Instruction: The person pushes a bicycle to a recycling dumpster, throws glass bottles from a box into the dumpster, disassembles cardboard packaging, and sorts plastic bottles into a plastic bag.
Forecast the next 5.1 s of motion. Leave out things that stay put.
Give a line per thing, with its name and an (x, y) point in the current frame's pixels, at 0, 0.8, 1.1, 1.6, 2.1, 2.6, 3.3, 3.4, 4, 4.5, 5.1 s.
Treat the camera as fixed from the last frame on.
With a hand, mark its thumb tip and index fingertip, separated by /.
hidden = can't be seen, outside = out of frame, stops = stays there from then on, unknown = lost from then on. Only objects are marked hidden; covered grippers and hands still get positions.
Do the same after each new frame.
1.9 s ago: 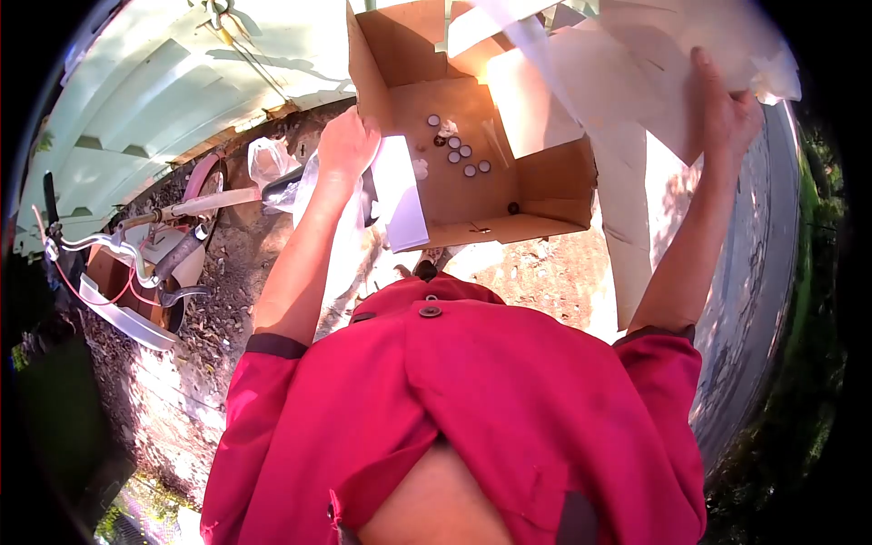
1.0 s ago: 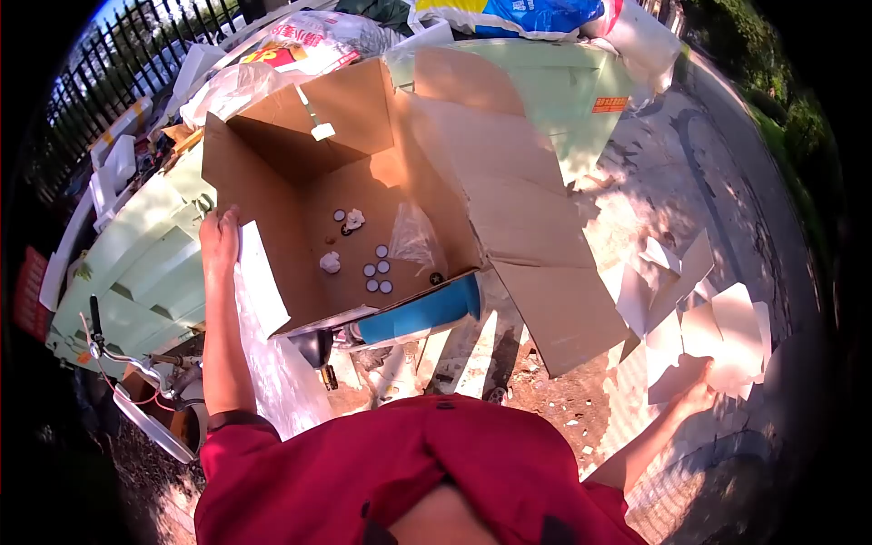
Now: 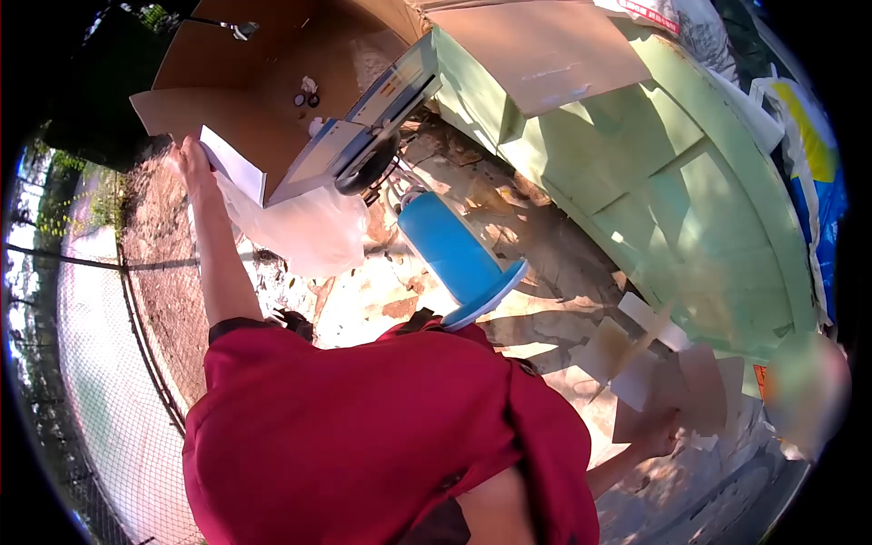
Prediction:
large open cardboard box: (300, 89) (170, 251) hidden hidden hidden hidden outside outside (303, 455) (342, 299) (409, 217)
cardboard divider insert: (657, 375) (686, 255) (690, 256) (722, 223) (715, 217) (715, 211) (705, 231) (702, 228) (725, 149) (407, 297) (421, 213)
large translucent plastic bag: (302, 229) (312, 408) (63, 454) hidden hidden hidden hidden hidden outside (439, 460) (336, 371)
left hand: (190, 130)/(191, 133) (116, 394)/(123, 392) unknown
right hand: (674, 413)/(676, 412) (717, 268)/(714, 264) (717, 276)/(716, 271) (732, 256)/(734, 244) (728, 243)/(728, 236) (728, 231)/(731, 224) (725, 230)/(727, 222) (725, 230)/(726, 223) (800, 204)/(794, 172) (458, 214)/(448, 193) (420, 171)/(419, 161)

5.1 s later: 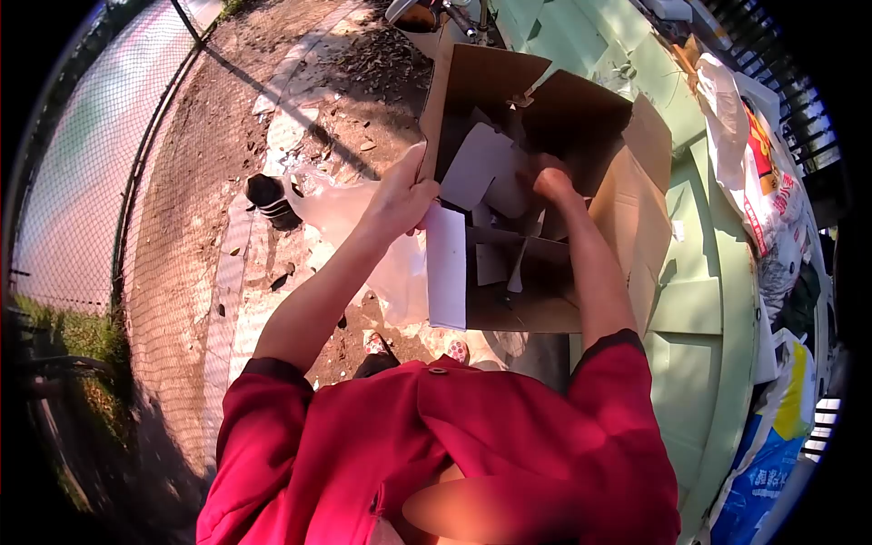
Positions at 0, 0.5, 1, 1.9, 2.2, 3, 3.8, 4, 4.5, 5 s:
large open cardboard box: (538, 191) (553, 189) (560, 199) (539, 205) (561, 200) (513, 191) (494, 208) (466, 203) (490, 198) (562, 243)
cardboard divider insert: (501, 204) (538, 188) (525, 203) (529, 217) (560, 201) (509, 214) hidden hidden hidden hidden
large translucent plastic bag: (368, 245) (366, 187) (403, 181) (417, 237) (416, 269) (400, 274) (246, 318) (220, 323) (189, 259) (215, 157)
left hand: (430, 188)/(438, 171) (451, 178)/(451, 154) (474, 210)/(463, 182) (477, 158)/(484, 122) (435, 230)/(431, 169) (385, 239)/(391, 237) (134, 362)/(136, 357) (128, 349)/(130, 345) (142, 236)/(145, 231) (212, 102)/(215, 102)
right hand: (530, 177)/(534, 170) (559, 159)/(562, 156) (542, 180)/(538, 175) (608, 259)/(628, 255) (683, 205)/(689, 182) (560, 125)/(551, 99) (537, 116)/(540, 108) (452, 116)/(460, 109) (462, 74)/(484, 57) (574, 142)/(595, 164)

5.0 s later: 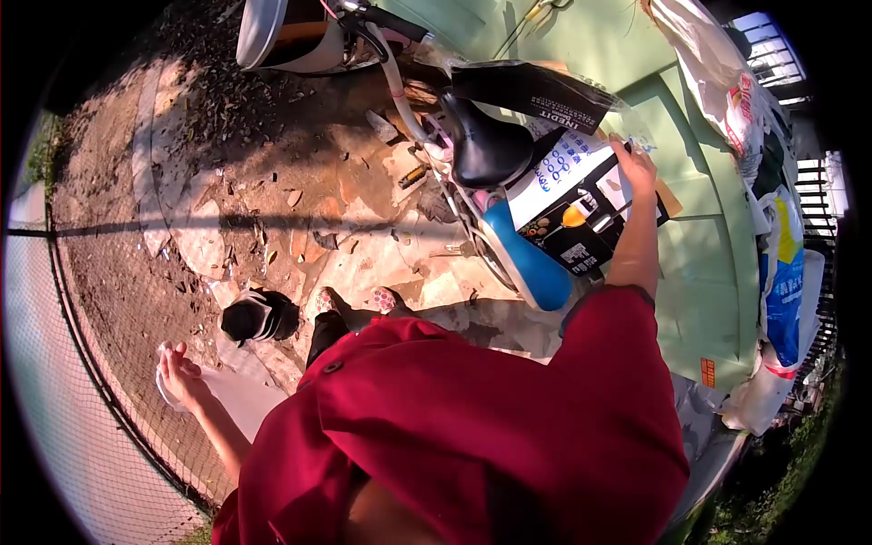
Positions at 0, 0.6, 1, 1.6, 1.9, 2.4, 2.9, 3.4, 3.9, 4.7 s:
large open cardboard box: (586, 204) (530, 276) (535, 258) (525, 244) (538, 235) (542, 135) stops
cardboard divider insert: hidden (533, 248) (555, 245) (544, 231) (561, 218) (508, 175) (508, 175) hidden hidden hidden
large translucent plastic bag: (238, 395) (206, 282) (217, 250) (213, 234) (208, 238) (191, 243) (176, 208) (184, 194) (144, 202) (67, 227)
small brown Cleer box: (302, 30) (302, 30) (302, 30) (302, 30) (302, 30) (302, 30) (302, 30) outside (205, 51) (146, 115)
white bicycle basket lid: (259, 30) (259, 30) (259, 30) (259, 30) (259, 30) (259, 30) (261, 6) (203, 50) stops
left hand: (164, 351)/(163, 345) (155, 240)/(158, 234) (129, 239)/(132, 233) (150, 230)/(154, 223) (142, 242)/(145, 239) (138, 233)/(141, 228) (124, 230)/(127, 226) (123, 221)/(127, 217) (105, 211)/(111, 206) (45, 229)/(31, 211)
right hand: (610, 146)/(623, 152) (466, 228)/(488, 237) (479, 193)/(496, 200) (486, 206)/(495, 199) (502, 201)/(511, 196) (477, 172)/(483, 170) (267, 33)/(290, 21) (273, 38)/(274, 15) (236, 40)/(233, 31) (163, 78)/(162, 73)

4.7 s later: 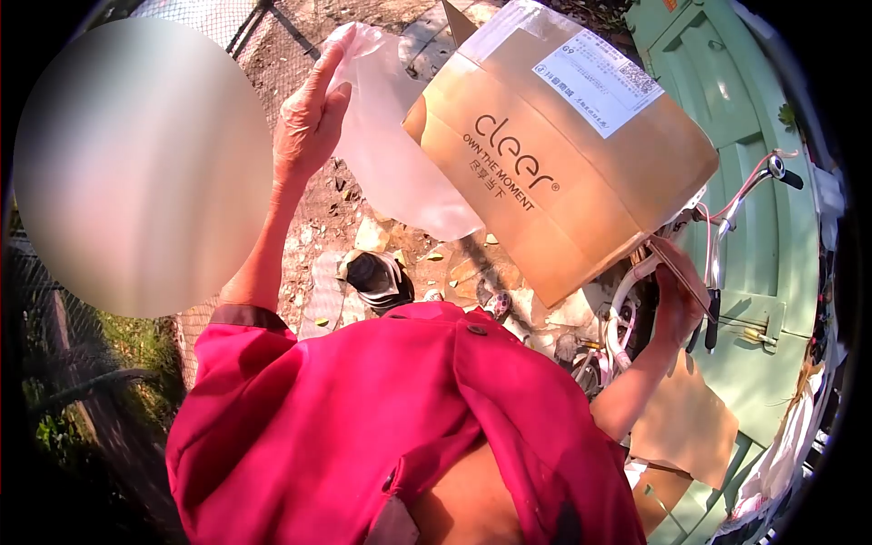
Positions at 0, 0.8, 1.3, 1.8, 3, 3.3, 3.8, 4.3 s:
large translucent plastic bag: (388, 150) (420, 125) (430, 182) (367, 191) (304, 201) (314, 137) (366, 215) (431, 111)
small brown Cleer box: (559, 150) (604, 152) (662, 201) (594, 210) (449, 116) (410, 205) (527, 138) (496, 235)
left hand: (343, 92)/(346, 42) (361, 77)/(376, 73) (379, 100)/(395, 95) (333, 72)/(349, 44) (289, 89)/(300, 67) (322, 73)/(323, 50) (328, 75)/(314, 58) (397, 26)/outside
right hand: (660, 262)/(660, 245) (662, 279)/(685, 256) (678, 311)/(698, 280) (678, 328)/(674, 330) (521, 219)/(523, 201) (512, 263)/(504, 250) (619, 274)/(611, 252) (619, 287)/(606, 274)

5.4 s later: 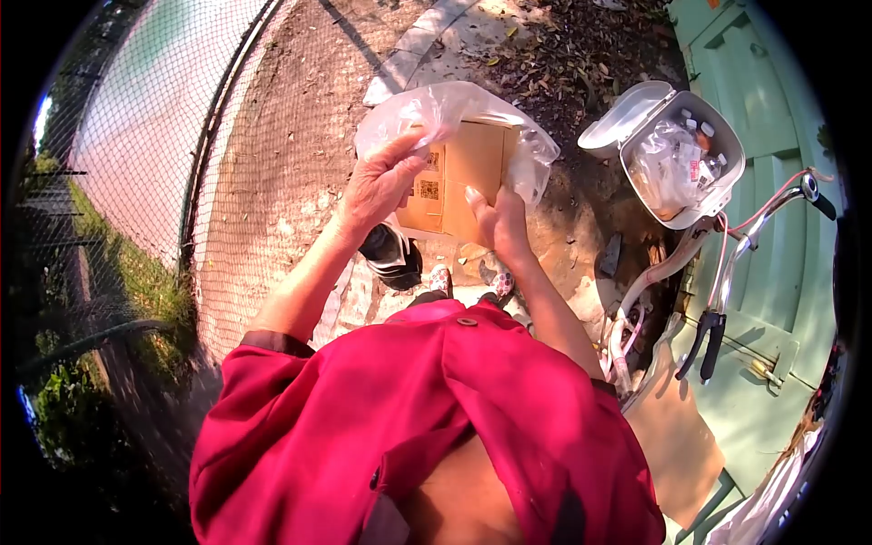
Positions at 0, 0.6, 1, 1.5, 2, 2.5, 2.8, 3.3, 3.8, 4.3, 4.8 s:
large translucent plastic bag: (456, 136) (424, 187) (467, 203) (487, 177) (512, 175) (551, 190) (546, 189) (551, 177) (626, 156) (644, 160) (646, 148)
small brown Cleer box: (456, 177) (453, 200) (476, 208) (479, 184) (509, 176) (552, 189) (547, 193) (547, 183) (640, 165) hidden hidden
bag of plastic bottles: (674, 161) (674, 161) (674, 161) (682, 155) (680, 159) (677, 162) (687, 156) (708, 141) (708, 130) (703, 143) (684, 149)
left hand: (423, 164)/(435, 143) (303, 126)/(319, 113) (364, 142)/(380, 145) (424, 155)/(433, 165) (446, 156)/(454, 167) (479, 170)/(484, 185) (485, 171)/(489, 187) (502, 159)/(505, 175) (624, 138)/(624, 146) (670, 167)/(664, 160) (671, 150)/(669, 148)
right hand: (475, 190)/(479, 186) (504, 235)/(514, 224) (553, 237)/(559, 235) (668, 157)/(684, 152) (706, 146)/(712, 145) (700, 148)/(703, 148) (701, 153)/(698, 152) (684, 160)/(682, 156) (683, 152)/(685, 148) (727, 152)/(729, 154) (718, 138)/(717, 137)

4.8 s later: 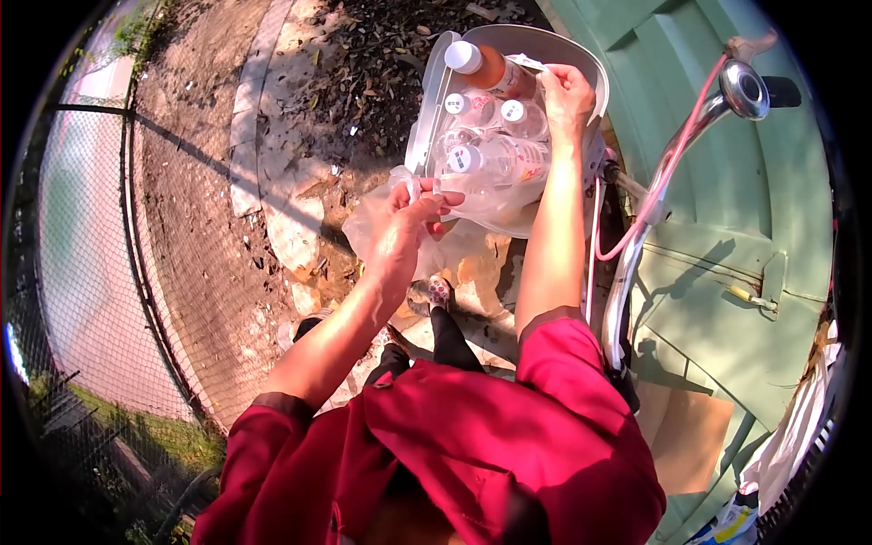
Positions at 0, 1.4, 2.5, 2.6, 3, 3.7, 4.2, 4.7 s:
large translucent plastic bag: (395, 232) (292, 326) (195, 480) (202, 505) (189, 516) (245, 447) (228, 445) (285, 430)
small brown Cleer box: hidden (285, 314) hidden hidden hidden hidden hidden (294, 448)
bag of plastic bottles: (490, 136) (374, 320) (217, 494) (215, 485) (213, 434) (228, 468) (220, 467) (270, 464)
left hand: (438, 198)/(440, 188) (240, 287)/(246, 257) (136, 473)/(130, 426) (168, 505)/(159, 471) (197, 530)/(203, 516) (172, 461)/(178, 451) (158, 475)/(159, 460) (226, 412)/(236, 410)
right hand: (543, 73)/(543, 71) (507, 291)/(485, 281) (271, 473)/(262, 483) (257, 455)/(247, 463) (209, 390)/(206, 376) (277, 390)/(266, 371) (277, 359)/(281, 352) (304, 426)/(305, 420)

